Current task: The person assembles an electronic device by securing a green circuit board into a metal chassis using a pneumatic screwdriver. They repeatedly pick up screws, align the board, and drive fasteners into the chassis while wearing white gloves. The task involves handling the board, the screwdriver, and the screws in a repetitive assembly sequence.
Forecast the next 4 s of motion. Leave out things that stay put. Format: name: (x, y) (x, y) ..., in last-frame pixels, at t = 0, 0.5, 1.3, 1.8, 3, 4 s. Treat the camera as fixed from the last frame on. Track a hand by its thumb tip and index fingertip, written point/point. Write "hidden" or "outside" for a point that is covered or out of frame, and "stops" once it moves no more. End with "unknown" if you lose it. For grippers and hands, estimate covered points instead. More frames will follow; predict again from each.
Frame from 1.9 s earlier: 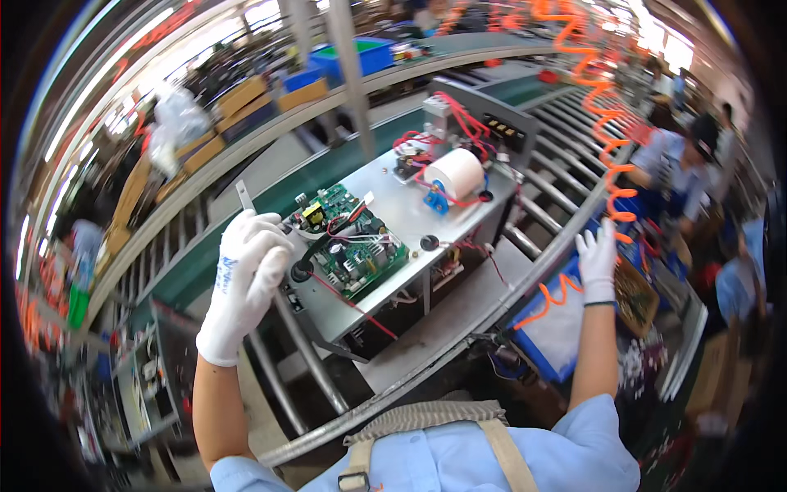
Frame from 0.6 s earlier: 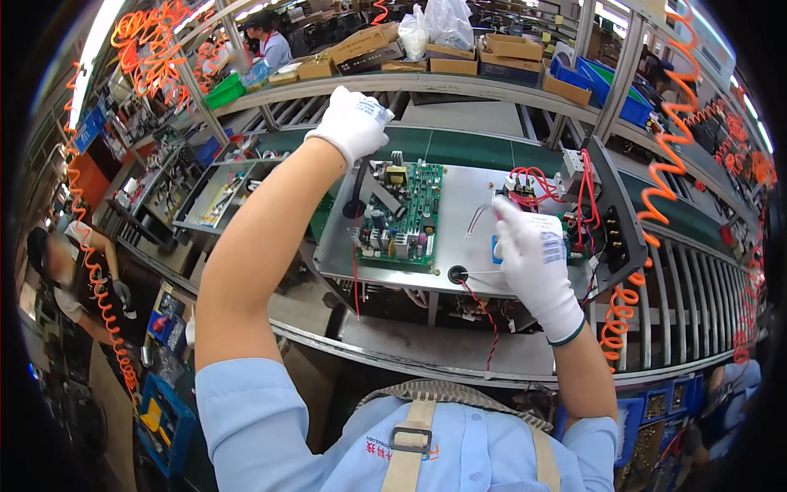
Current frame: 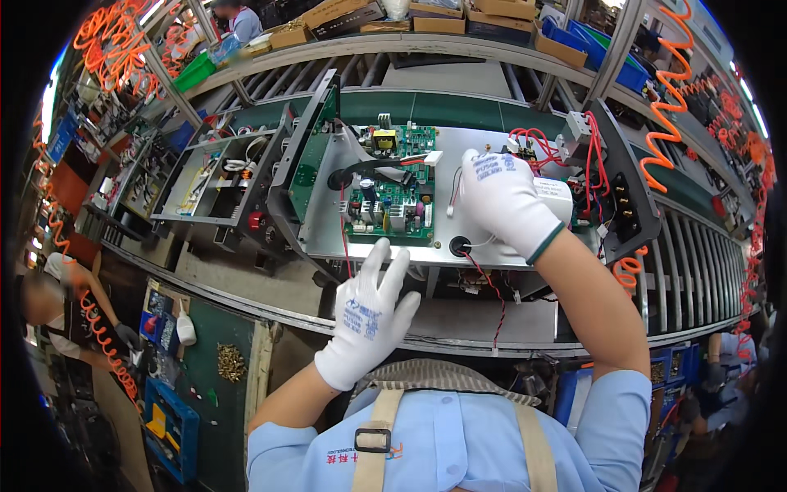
short red and black wire with white connectors: (456, 184) (428, 209) (380, 252) hidden hidden hidden
left hand: (408, 298)/(401, 254) (429, 277)/(416, 234) (333, 266)/(328, 237) (343, 236)/(323, 196) (361, 251)/(364, 228) (327, 203)/(331, 193)
right hand: (469, 183)/(477, 177) (442, 229)/(449, 230) (416, 268)/(426, 265) (392, 257)/(397, 249) (373, 256)/(363, 243) (613, 226)/(597, 176)

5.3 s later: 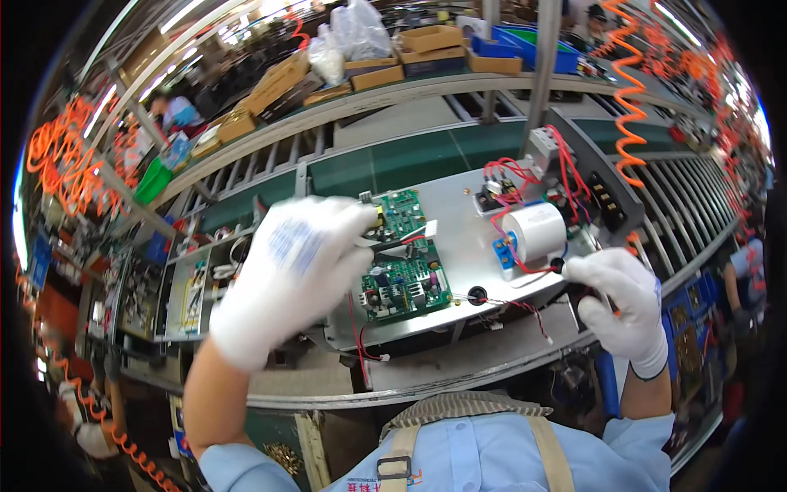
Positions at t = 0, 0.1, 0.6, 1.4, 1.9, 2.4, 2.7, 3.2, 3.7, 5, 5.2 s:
black pneumatic screwdriver: hidden hidden (568, 356) (571, 380) (690, 337) (437, 45) (340, 76) (321, 92) (326, 88) (331, 96) (343, 94)
left hand: (362, 252)/(369, 216) (361, 245)/(361, 209) (324, 208)/(321, 195) (349, 219)/(333, 200) (393, 254)/(406, 250) (358, 184)/(360, 167) (346, 182)/(341, 169) (348, 182)/(342, 183) (343, 188)/(332, 189) (343, 192)/(336, 184) (347, 190)/(339, 187)
right hand: (586, 298)/(577, 265) (583, 356)/(580, 320) (529, 426)/(529, 425) (561, 383)/(562, 370) (690, 373)/(697, 276) (394, 56)/(395, 35) (308, 92)/(310, 72) (296, 105)/(299, 91) (301, 104)/(306, 92) (305, 114)/(310, 95) (313, 103)/(323, 89)

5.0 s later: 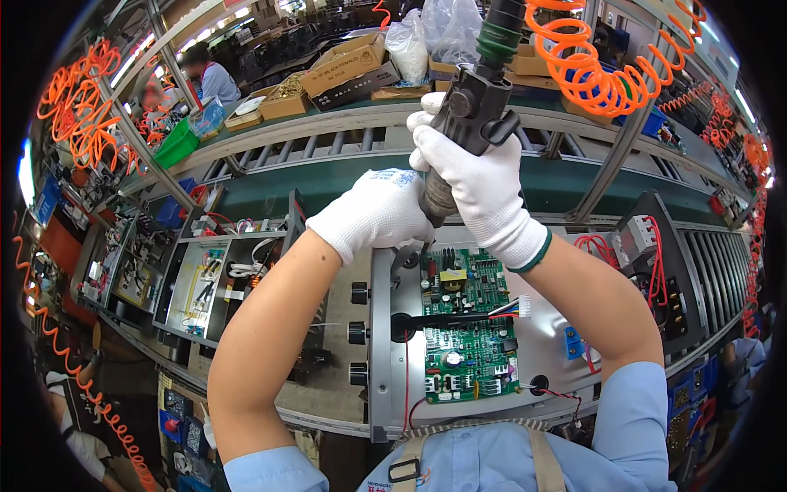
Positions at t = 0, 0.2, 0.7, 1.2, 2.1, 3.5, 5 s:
black pneumatic screwdriver: (467, 123) (477, 121) (475, 120) (476, 123) (377, 121) (624, 74) hidden
left hand: (424, 234)/(413, 216) (430, 231)/(416, 221) (426, 232)/(414, 220) (426, 233)/(412, 220) (446, 105)/(374, 51) (450, 260)/(442, 223) (498, 238)/(485, 221)
right hand: (415, 131)/(424, 103) (427, 117)/(438, 98) (422, 124)/(430, 102) (422, 128)/(430, 102) (372, 209)/(355, 191) (583, 59)/(558, 19) (499, 140)/(489, 113)

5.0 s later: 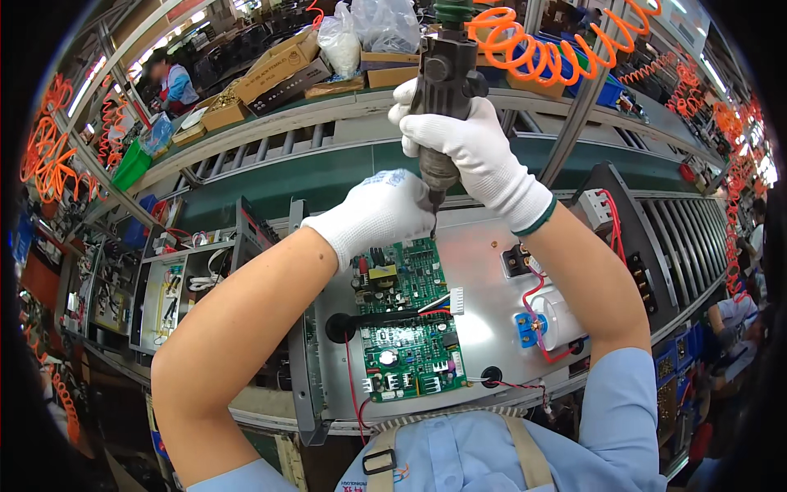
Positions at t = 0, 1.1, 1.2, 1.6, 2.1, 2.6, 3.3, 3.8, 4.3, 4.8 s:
black pneumatic screwdriver: hidden (639, 305) (582, 336) (454, 337) (442, 316) (445, 313) (325, 330) (409, 339) (663, 336) (607, 300)
small flat metal tool: hidden hidden hidden (357, 412) (366, 390) (367, 389) (365, 390) (364, 390) (366, 407) (428, 410)
left hand: (430, 228)/(419, 212) (332, 483)/(334, 489) (346, 457)/(363, 471) (367, 427)/(368, 404) (375, 404)/(367, 380) (375, 406)/(368, 380) (377, 405)/(369, 381) (380, 394)/(373, 387) (381, 402)/(378, 397) (426, 417)/(440, 406)
right hand: (405, 128)/(396, 100) (718, 254)/(659, 133) (586, 357)/(529, 208) (364, 410)/(317, 332) (339, 403)/(300, 323) (334, 409)/(292, 327) (295, 466)/(244, 436) (328, 459)/(236, 373) (616, 387)/(610, 266) (537, 371)/(524, 289)

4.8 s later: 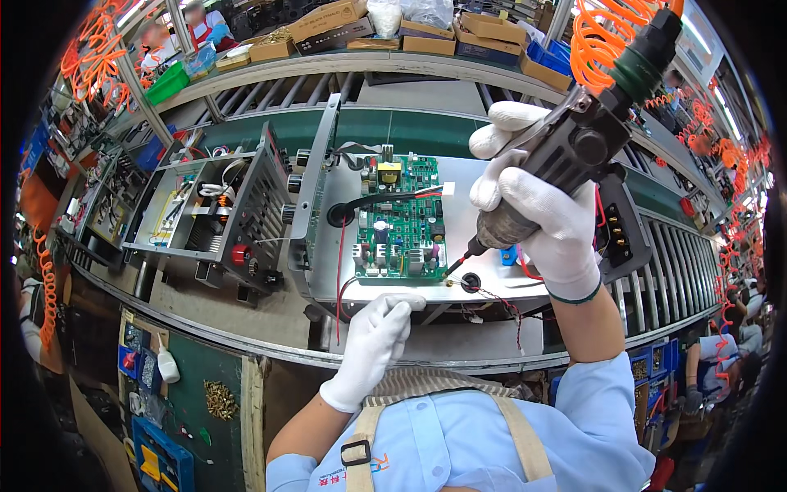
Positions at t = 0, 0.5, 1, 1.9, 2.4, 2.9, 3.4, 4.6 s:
black pneumatic screwdriver: (566, 154) (535, 146) (551, 144) (551, 328) (530, 339) stops
small flat metal tool: (406, 303) (435, 279) (435, 285) hidden hidden hidden hidden hidden
left hand: (403, 306)/(418, 304) (440, 287)/(437, 265) (444, 282)/(444, 262) (443, 270)/(441, 265) (452, 285)/(448, 279) (421, 334)/(426, 341) (333, 360)/(353, 371) (406, 412)/(417, 406)
right hand: (509, 176)/(495, 114) (495, 238)/(443, 172) (497, 195)/(472, 105) (542, 338)/(558, 328) (557, 352)/(549, 349) (445, 206)/(450, 166) (360, 177)/(366, 161) (358, 262)/(359, 243)

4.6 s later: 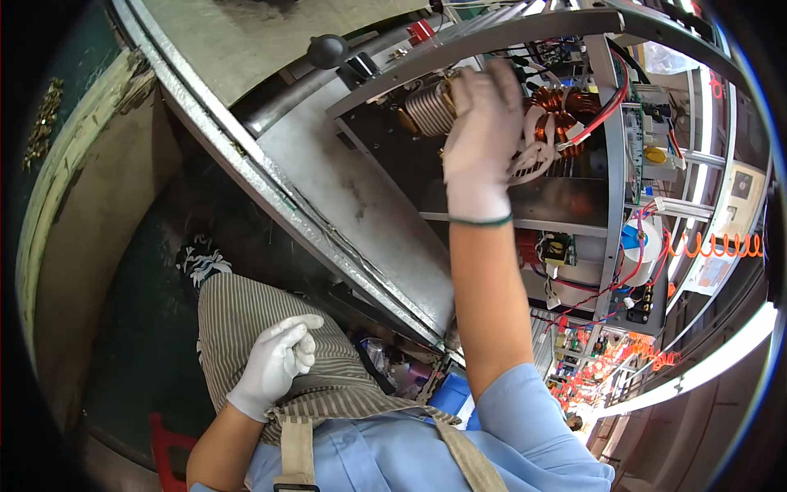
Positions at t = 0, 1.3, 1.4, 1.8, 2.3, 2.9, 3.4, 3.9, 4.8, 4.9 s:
long thin black wire: hidden (488, 258) (498, 252) (585, 260) hidden hidden hidden hidden hidden hidden
left hand: (300, 326)/(318, 324) (386, 341)/(406, 302) (473, 371)/(521, 323) (583, 418)/(586, 407) (456, 161)/(432, 175) (483, 92)/(486, 90) (471, 78)/(475, 79) (466, 78)/(471, 80) stops
right hand: (483, 75)/(491, 64) (446, 342)/(423, 335) (460, 377)/(443, 371) (598, 403)/(557, 422) (681, 162)/(676, 149) (618, 71)/(613, 68) (611, 65)/(603, 58) (582, 55)/(572, 45) (596, 54)/(586, 63) (588, 57)/(583, 70)

